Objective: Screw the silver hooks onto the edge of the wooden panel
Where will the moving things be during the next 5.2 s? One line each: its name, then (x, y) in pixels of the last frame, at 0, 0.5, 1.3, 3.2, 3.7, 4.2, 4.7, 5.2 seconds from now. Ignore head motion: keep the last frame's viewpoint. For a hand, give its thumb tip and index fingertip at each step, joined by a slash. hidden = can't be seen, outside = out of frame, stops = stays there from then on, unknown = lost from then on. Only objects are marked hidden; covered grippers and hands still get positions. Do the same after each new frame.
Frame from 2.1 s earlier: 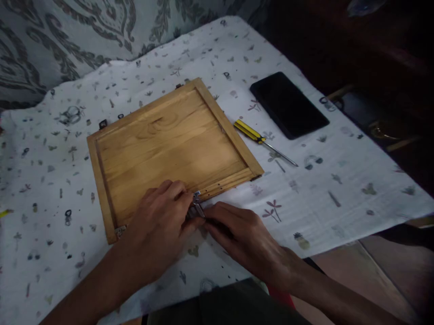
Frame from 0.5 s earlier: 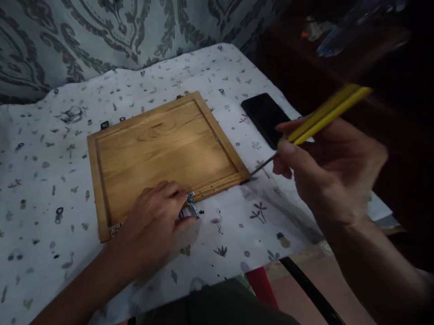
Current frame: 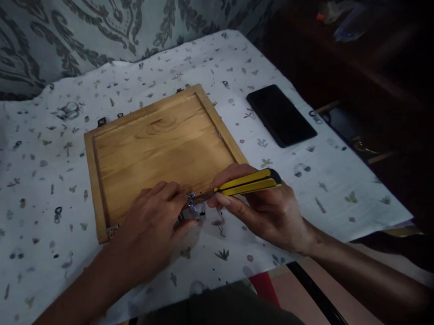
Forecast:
yellow and black screwdriver: (234, 187) (235, 186) (237, 195) (224, 198) (218, 194) (217, 206) (212, 207) (215, 209)
right hand: (215, 196)/(213, 192) (214, 194)/(213, 191) (217, 204)/(211, 195) (203, 213)/(203, 203) (200, 215)/(202, 202) (189, 235)/(202, 216) (184, 226)/(208, 224) (187, 224)/(202, 216)

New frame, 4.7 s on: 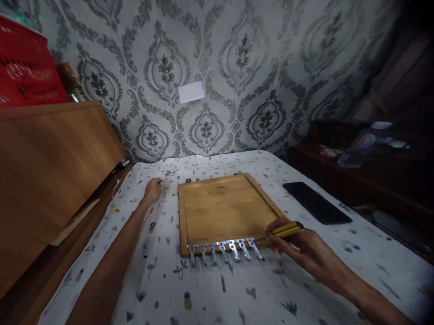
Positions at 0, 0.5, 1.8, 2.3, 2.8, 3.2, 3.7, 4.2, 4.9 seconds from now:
yellow and black screwdriver: (280, 232) (282, 234) (290, 238) (291, 239) (290, 239) (291, 240) (290, 240) (288, 239) (288, 233)
left hand: (169, 183)/(167, 179) (168, 182)/(164, 179) (251, 236)/(251, 239) (252, 240)/(252, 243) (250, 242)/(253, 245) (249, 236)/(248, 237) (263, 264)/(247, 246) (260, 259)/(247, 248) (261, 260)/(247, 249)
right hand: (267, 233)/(277, 254) (268, 234)/(272, 244) (278, 241)/(276, 245) (277, 242)/(274, 241) (277, 244)/(271, 241) (279, 244)/(277, 245) (278, 243)/(278, 245) (277, 243)/(275, 242) (276, 235)/(275, 235)

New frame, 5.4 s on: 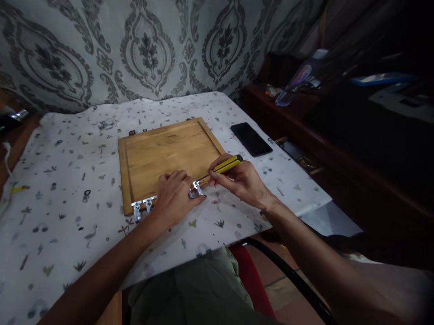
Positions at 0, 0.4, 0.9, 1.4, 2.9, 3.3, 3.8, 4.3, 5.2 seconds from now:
yellow and black screwdriver: (220, 168) (213, 167) (211, 165) (214, 166) (213, 166) (210, 168) (203, 164) (195, 161) (202, 163)
right hand: (208, 173)/(211, 177) (201, 173)/(204, 172) (198, 171)/(205, 169) (201, 171)/(207, 171) (199, 172)/(206, 171) (196, 173)/(203, 171) (195, 167)/(195, 161) (191, 161)/(189, 153) (199, 164)/(200, 157)

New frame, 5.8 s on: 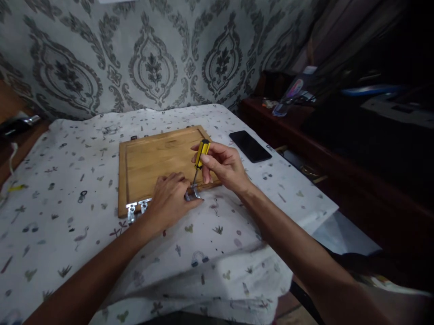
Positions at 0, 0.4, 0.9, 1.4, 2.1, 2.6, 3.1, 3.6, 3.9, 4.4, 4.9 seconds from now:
yellow and black screwdriver: (199, 162) (202, 161) (201, 164) (200, 161) (197, 159) (212, 154) (209, 156) (207, 158) (210, 157) (208, 158) (205, 161)
right hand: (200, 158)/(196, 156) (200, 159)/(199, 153) (198, 161)/(204, 161) (194, 159)/(200, 159) (189, 157)/(196, 157) (211, 142)/(212, 149) (205, 149)/(209, 153) (204, 150)/(207, 155) (207, 148)/(211, 153) (205, 150)/(210, 154) (203, 159)/(198, 150)

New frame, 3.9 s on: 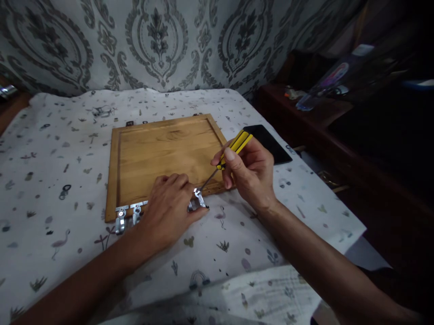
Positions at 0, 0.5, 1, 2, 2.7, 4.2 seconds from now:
yellow and black screwdriver: (225, 160) (222, 161) (219, 167) (203, 166) (201, 165) (204, 165)
right hand: (223, 148)/(226, 154) (221, 151)/(224, 155) (217, 165)/(210, 149) (194, 169)/(209, 161) (194, 168)/(189, 152) (197, 166)/(204, 163)

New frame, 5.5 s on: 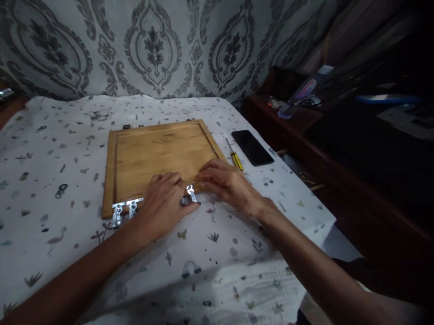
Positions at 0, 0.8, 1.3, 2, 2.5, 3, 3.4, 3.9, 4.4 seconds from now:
yellow and black screwdriver: (234, 156) (234, 156) (234, 156) (238, 155) (241, 156) (230, 172) (221, 172) (212, 171) (201, 167)
right hand: (202, 180)/(198, 180) (189, 187)/(189, 190) (190, 187)/(188, 190) (241, 158)/(236, 148) (234, 161)/(246, 152) (225, 164)/(234, 168) (211, 166)/(224, 171) (199, 172)/(212, 167) (199, 174)/(196, 143)

